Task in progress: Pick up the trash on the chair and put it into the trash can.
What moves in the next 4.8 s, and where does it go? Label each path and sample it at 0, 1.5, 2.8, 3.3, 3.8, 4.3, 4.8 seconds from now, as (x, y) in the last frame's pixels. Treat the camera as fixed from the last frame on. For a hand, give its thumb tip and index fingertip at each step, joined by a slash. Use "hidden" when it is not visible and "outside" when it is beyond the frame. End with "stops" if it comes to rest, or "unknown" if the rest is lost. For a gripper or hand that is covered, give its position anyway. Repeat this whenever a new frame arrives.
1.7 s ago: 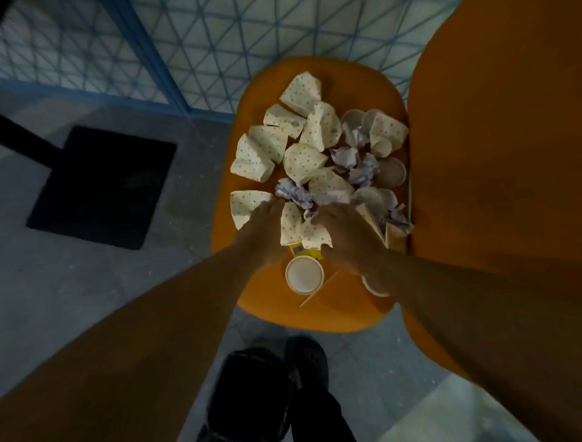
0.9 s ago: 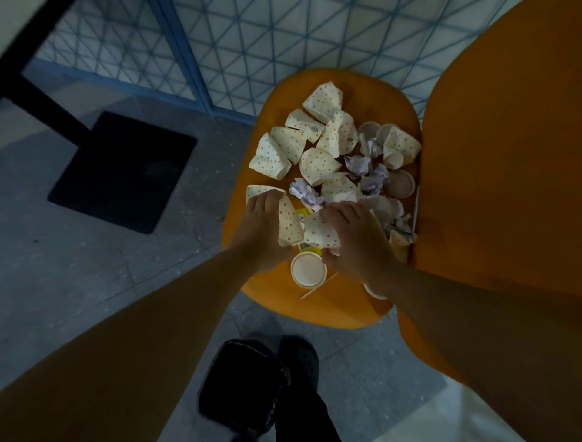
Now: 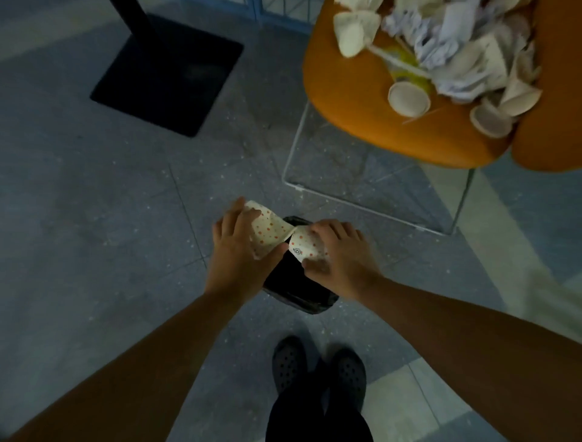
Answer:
crushed polka-dot paper cup: (266, 229) (311, 226) hidden hidden hidden hidden hidden
round white lid: (408, 98) (408, 98) (396, 80) (306, 149) (293, 236) hidden hidden
thin wooden stirrer: (422, 115) (422, 115) (418, 112) (339, 179) hidden hidden hidden
left hand: (285, 247)/(259, 208) (356, 64)/(341, 14) (396, 64)/(392, 53) (306, 147)/(304, 138) (297, 233)/(292, 229) (300, 194)/(299, 185) (393, 63)/(386, 45)
right hand: (306, 267)/(312, 231) (383, 126)/(394, 86) (450, 113)/(447, 114) (358, 172)/(359, 176) (321, 251)/(315, 244) (331, 211)/(325, 207) (421, 88)/(413, 77)

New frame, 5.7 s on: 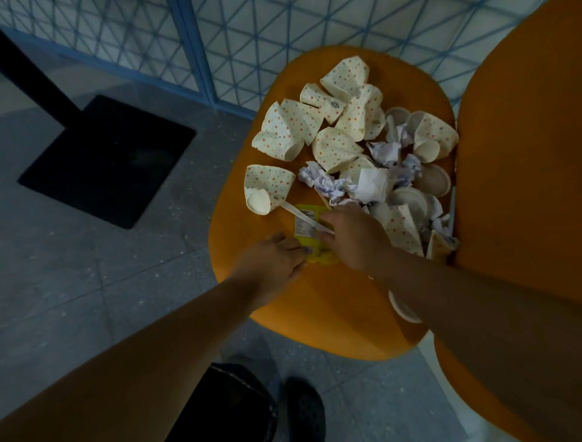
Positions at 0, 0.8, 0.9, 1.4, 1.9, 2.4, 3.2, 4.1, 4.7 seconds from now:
yellow wrapper: (314, 235) (303, 275) (281, 284) outside (192, 435) hidden hidden hidden hidden
white plastic utensil: (307, 219) (373, 239) (377, 255) outside outside hidden hidden hidden hidden
crushed polka-dot paper cup: (267, 188) (267, 188) (267, 188) (267, 188) (267, 188) (267, 188) (267, 188) (259, 187) (179, 314)
crumpled white paper: (327, 185) (327, 185) (327, 185) (327, 185) (327, 185) (327, 185) (327, 185) (321, 184) (191, 411)
left hand: (304, 266)/(304, 263) (275, 265)/(283, 253) (254, 281)/(263, 259) outside (178, 432)/(177, 414) (178, 410)/(170, 375) (254, 249)/(243, 210) (262, 211)/(247, 185) (146, 375)/(135, 336)
right hand: (318, 229)/(322, 221) (356, 236)/(355, 222) (358, 254)/(357, 236) outside outside outside/(224, 424) (329, 250)/(323, 234) (322, 192)/(314, 169) (180, 426)/(170, 393)

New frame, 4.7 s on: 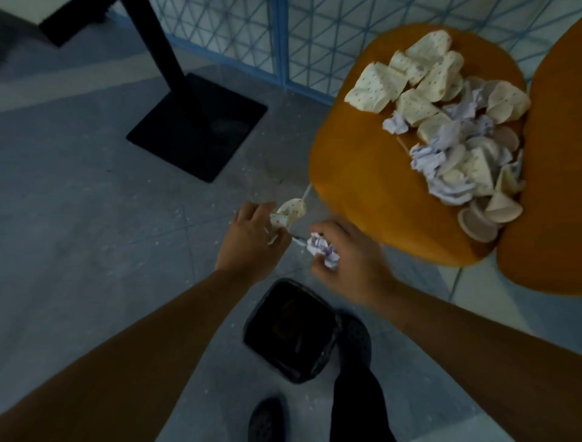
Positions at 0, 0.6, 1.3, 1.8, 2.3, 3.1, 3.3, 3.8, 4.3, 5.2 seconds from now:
crushed polka-dot paper cup: (287, 214) (279, 290) (294, 304) stops
crumpled white paper: (451, 190) (451, 190) (451, 190) (451, 190) (449, 188) (405, 172) (376, 166) (342, 175) (289, 305) hidden
crumpled white paper: (426, 159) (426, 159) (426, 159) (426, 159) (426, 159) (426, 159) (412, 157) (396, 168) (323, 272) hidden
left hand: (284, 231)/(275, 207) (280, 303)/(268, 283) (338, 238)/(330, 234) (432, 195)/(436, 169) (426, 194)/(444, 182) (411, 177)/(411, 167) (379, 172)/(381, 160) (354, 177)/(348, 165) (303, 318)/(291, 299) (291, 256)/(293, 227)
right hand: (317, 253)/(310, 233) (294, 326)/(300, 294) (344, 254)/(346, 245) (464, 197)/(474, 178) (457, 200)/(455, 185) (433, 158)/(433, 152) (410, 161)/(411, 140) (391, 172)/(397, 146) (315, 277)/(315, 259) (317, 264)/(321, 245)

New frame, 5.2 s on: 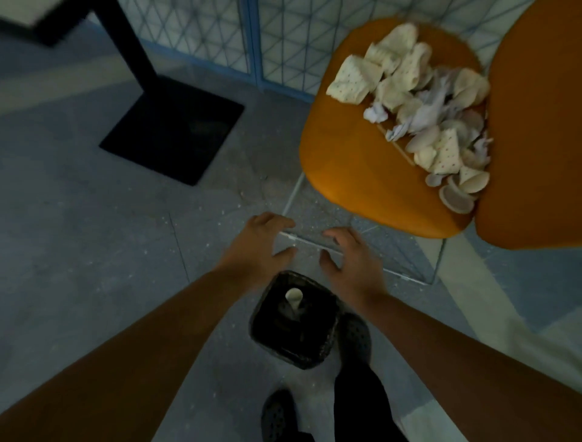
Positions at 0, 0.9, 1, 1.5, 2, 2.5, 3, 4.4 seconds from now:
small crumpled white paper: (376, 113) (376, 113) (376, 113) (379, 115) (383, 116) (363, 184) (316, 268) hidden
small twisted white paper: (397, 133) (397, 133) (397, 133) (392, 135) (396, 140) (367, 255) hidden hidden
left hand: (298, 245)/(295, 218) (376, 123)/(378, 101) (375, 121)/(384, 97) (376, 118)/(389, 110) (383, 119)/(388, 111) (375, 188)/(377, 179) (320, 276)/(328, 265) (368, 90)/(369, 64)
right hand: (322, 250)/(323, 232) (401, 141)/(408, 125) (391, 138)/(399, 124) (387, 136)/(391, 123) (396, 141)/(395, 132) (364, 247)/(366, 236) (300, 325)/(307, 309) (389, 143)/(397, 127)

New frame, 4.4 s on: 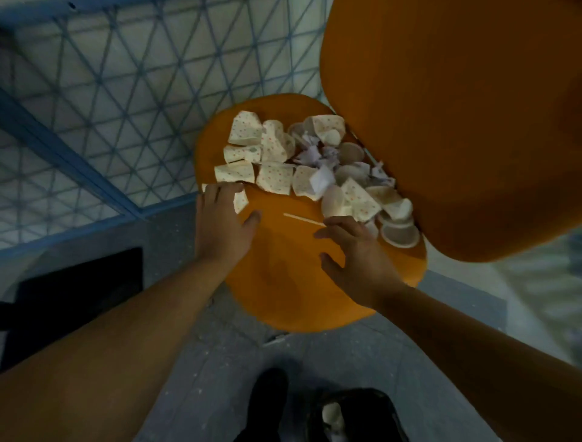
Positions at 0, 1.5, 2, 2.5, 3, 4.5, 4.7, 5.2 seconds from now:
crushed polka-dot paper cup: (233, 198) (262, 252) (331, 405) (346, 422) outside stops
crushed polka-dot paper cup: (235, 172) (289, 224) (381, 421) outside outside hidden hidden hidden
crushed polka-dot paper cup: (245, 128) (245, 128) (245, 128) hidden hidden (252, 127) (258, 137) (249, 102)
crushed polka-dot paper cup: (273, 141) (273, 141) (273, 141) hidden hidden (274, 143) (270, 157) (284, 123)
left hand: (260, 211)/(242, 187) (263, 266)/(239, 224) outside/(329, 390) outside/(351, 410) outside/(350, 402) (249, 116)/(240, 93) (254, 128)/(246, 106) (237, 88)/(232, 79)
right hand: (321, 253)/(316, 232) (300, 228)/(295, 201) (400, 431)/(393, 398) outside/(390, 413) outside/(384, 417) (266, 148)/(276, 120) (267, 153)/(269, 133) (279, 122)/(284, 112)

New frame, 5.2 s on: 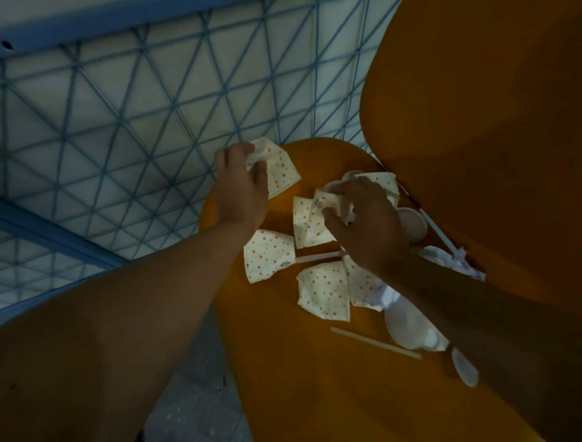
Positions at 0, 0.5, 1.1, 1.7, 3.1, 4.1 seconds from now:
crushed polka-dot paper cup: (272, 167) (378, 342) outside outside hidden hidden
crushed polka-dot paper cup: (330, 208) outside outside outside hidden hidden
crushed polka-dot paper cup: (269, 254) (269, 254) (269, 254) hidden (277, 244) (294, 264)
crushed polka-dot paper cup: (309, 224) (309, 224) (309, 224) (309, 224) (309, 224) (358, 232)
left hand: (260, 160)/(251, 145) (417, 415)/(403, 374) outside outside (293, 259)/(269, 207) (292, 263)/(270, 232)
right hand: (324, 210)/(330, 193) outside outside outside (318, 229)/(317, 218) (358, 236)/(361, 211)

